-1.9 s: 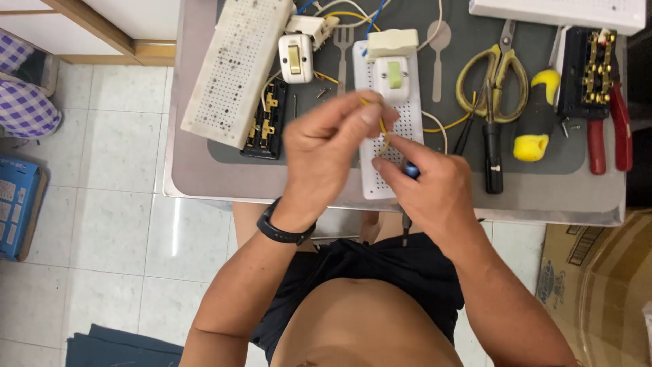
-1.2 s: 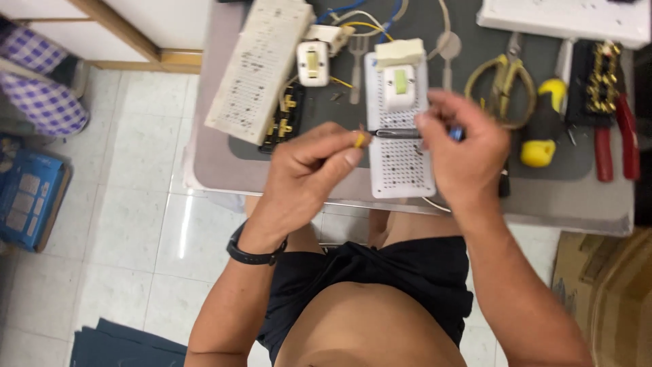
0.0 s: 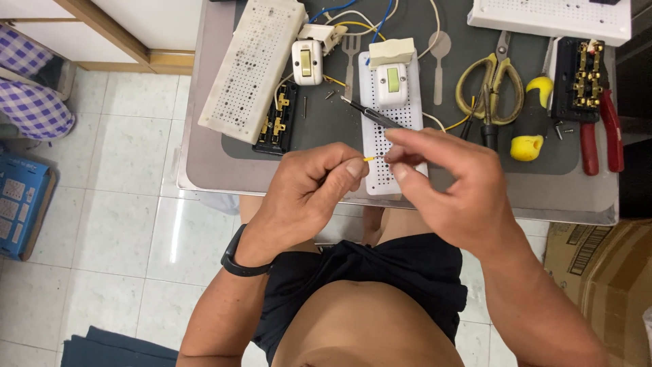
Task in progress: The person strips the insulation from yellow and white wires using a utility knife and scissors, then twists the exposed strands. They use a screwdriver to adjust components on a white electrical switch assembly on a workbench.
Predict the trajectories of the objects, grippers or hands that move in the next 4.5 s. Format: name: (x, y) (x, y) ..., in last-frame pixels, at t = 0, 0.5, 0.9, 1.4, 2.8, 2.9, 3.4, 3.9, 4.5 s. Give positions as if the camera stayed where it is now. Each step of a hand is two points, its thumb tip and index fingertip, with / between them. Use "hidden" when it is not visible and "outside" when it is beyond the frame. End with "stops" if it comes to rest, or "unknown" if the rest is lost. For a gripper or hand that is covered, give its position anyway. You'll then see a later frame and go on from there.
yellow wire: (369, 159) (371, 162) (340, 219) (381, 165) (388, 167) (384, 167) (357, 201) (351, 151) (369, 207)
left hand: (358, 162)/(358, 187) (361, 165)/(352, 195) (358, 160)/(365, 185) (379, 173)/(395, 168) (396, 175)/(397, 173) (393, 176)/(393, 174) (380, 176)/(377, 177) (323, 103)/(328, 109) (375, 209)/(368, 179)
right hand: (398, 164)/(388, 136) (425, 145)/(419, 155) (375, 180)/(378, 120) (393, 154)/(381, 153) (399, 149)/(390, 146) (395, 149)/(385, 146) (424, 123)/(402, 120) (382, 192)/(364, 186) (389, 213)/(397, 224)

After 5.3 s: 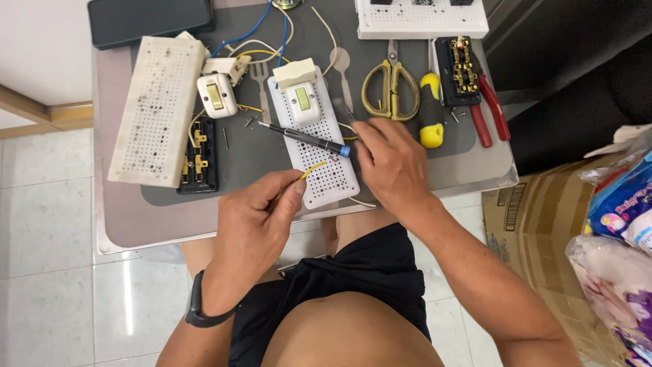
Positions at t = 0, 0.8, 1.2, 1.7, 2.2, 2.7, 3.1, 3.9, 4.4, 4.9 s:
yellow wire: (307, 173) (294, 157) (285, 153) (276, 196) (283, 202) (248, 227) (277, 199) (304, 194) stops
yellow-handled scissors: (391, 80) (390, 92) (403, 214) (314, 234) (315, 237) (327, 225) (325, 225) (319, 232) (321, 232) (327, 224)
black-handled screwdriver: (354, 117) (371, 137) stops
left hand: (300, 186)/(308, 182) (285, 170)/(298, 169) (275, 165)/(290, 162) (272, 207)/(274, 203) (270, 218)/(276, 231) (234, 190)/(282, 204) (262, 210)/(282, 196) (289, 213)/(285, 206) (295, 216)/(288, 204) (297, 202)/(294, 204)
right hand: (358, 141)/(354, 125) (399, 103)/(390, 60) (392, 265)/(374, 245) (298, 285)/(295, 208) (302, 287)/(297, 211) (310, 247)/(302, 209) (308, 247)/(298, 207) (295, 266)/(299, 219) (295, 257)/(304, 204) (302, 237)/(311, 195)

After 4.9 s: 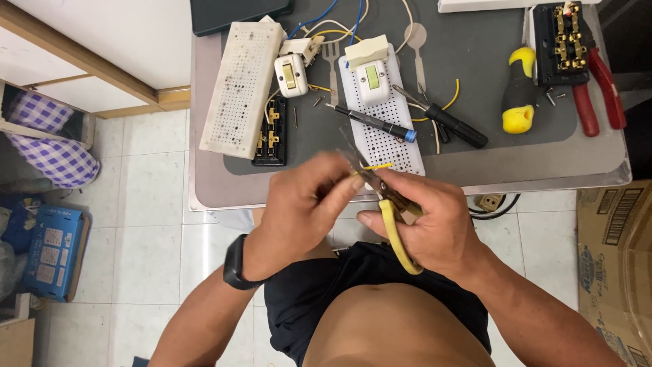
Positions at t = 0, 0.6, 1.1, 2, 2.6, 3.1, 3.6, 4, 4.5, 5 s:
yellow wire: (371, 168) (373, 159) (366, 170) (379, 165) (398, 164) (396, 169) (402, 164) (351, 213) (346, 214) (351, 209)
yellow-handled scissors: (387, 204) (391, 204) (398, 205) (407, 207) (404, 207) (409, 209) (413, 206) (413, 210) (417, 214) (420, 212)
left hand: (360, 178)/(356, 179) (361, 176)/(367, 171) (365, 179)/(369, 174) (366, 169)/(379, 166) (376, 177)/(376, 175) (382, 178)/(390, 169) (387, 175)/(399, 175) (386, 175)/(386, 206) (383, 176)/(386, 204) (382, 178)/(390, 200)
right hand: (361, 214)/(374, 173) (374, 217)/(385, 179) (379, 219)/(390, 180) (382, 230)/(385, 187) (378, 229)/(382, 196) (384, 223)/(394, 186) (389, 216)/(403, 179) (389, 220)/(401, 184) (392, 221)/(404, 188) (394, 223)/(406, 188)

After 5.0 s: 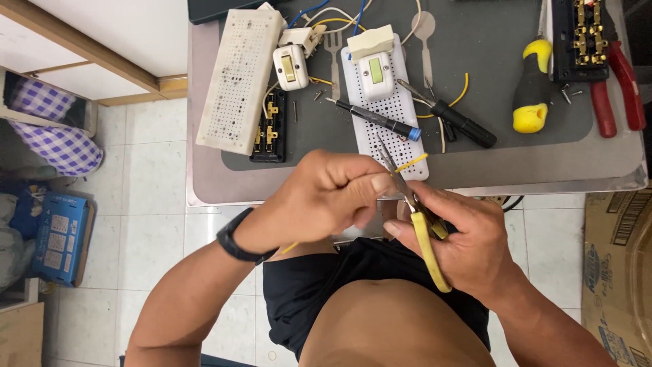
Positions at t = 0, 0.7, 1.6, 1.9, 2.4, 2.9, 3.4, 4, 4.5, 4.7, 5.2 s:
yellow wire: (346, 209) (383, 182) (343, 143) (352, 160) (382, 273) (317, 236) (374, 173) (379, 197) (377, 215) (383, 230) (384, 204)
yellow-handled scissors: (418, 214) (416, 221) (466, 80) (462, 64) stops
left hand: (379, 178)/(387, 201) (377, 187)/(394, 203) (338, 153)/(335, 173) (341, 171)/(318, 198) (386, 267)/(346, 281) (304, 238)/(276, 270) (361, 148)/(380, 140) (367, 156)/(380, 169) (382, 169)/(393, 187) (383, 174)/(399, 190) (384, 177)/(387, 205)
right hand: (392, 223)/(405, 187) (392, 241)/(395, 203) (462, 84)/(468, 79) (414, 130)/(405, 98) (407, 256)/(420, 266) (622, 139)/(588, 133) (424, 117)/(416, 99) (382, 194)/(370, 197) (376, 214)/(366, 226) (371, 223)/(375, 215) (380, 221)/(371, 227)

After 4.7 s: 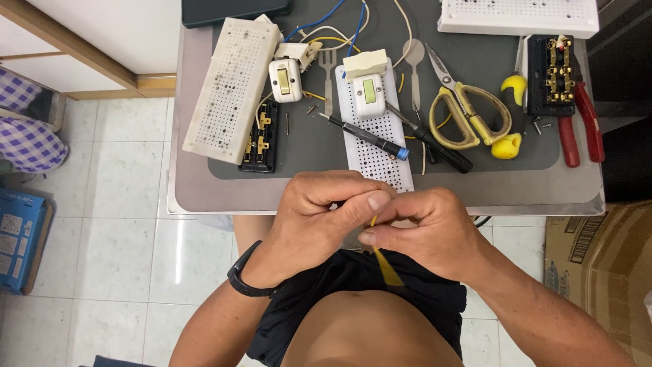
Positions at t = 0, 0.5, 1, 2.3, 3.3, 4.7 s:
yellow wire: (376, 248) (379, 222) (373, 259) (377, 226) (379, 235) (383, 238)
left hand: (383, 196)/(395, 210) (385, 199)/(384, 225) (384, 198)/(393, 213) (378, 191)/(381, 205) (380, 208)/(379, 220) (377, 228)/(388, 220)
right hand: (363, 239)/(366, 232) (372, 238)/(363, 243) (367, 248)/(371, 244) (368, 238)/(384, 246) (369, 244)/(387, 252) (406, 187)/(402, 193)

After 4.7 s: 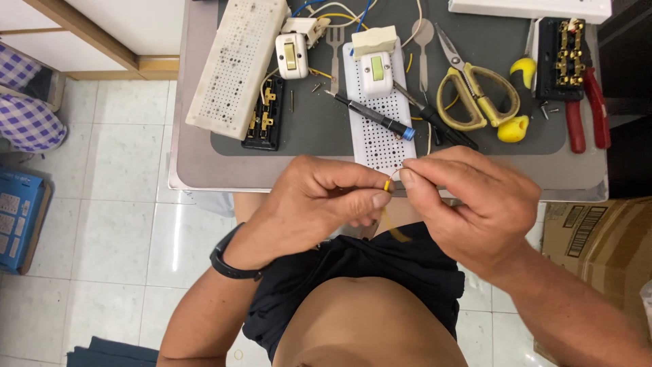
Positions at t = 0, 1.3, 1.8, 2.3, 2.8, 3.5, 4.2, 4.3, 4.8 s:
yellow wire: (388, 209) (399, 168) (420, 182) (413, 188) (391, 176) (390, 180) (397, 188) (395, 188) (394, 178)
left hand: (383, 198)/(393, 192) (380, 174)/(381, 158) (388, 177)/(388, 198) (370, 184)/(375, 201) (378, 176)/(387, 186) (382, 180)/(385, 190) (368, 181)/(382, 196) (363, 181)/(384, 193) (380, 176)/(385, 191)
right hand: (413, 158)/(409, 164) (403, 164)/(398, 164) (397, 187)/(397, 160) (396, 185)/(395, 166) (395, 173)/(393, 165) (397, 173)/(398, 175) (406, 189)/(396, 196) (403, 185)/(400, 201) (398, 184)/(394, 190)

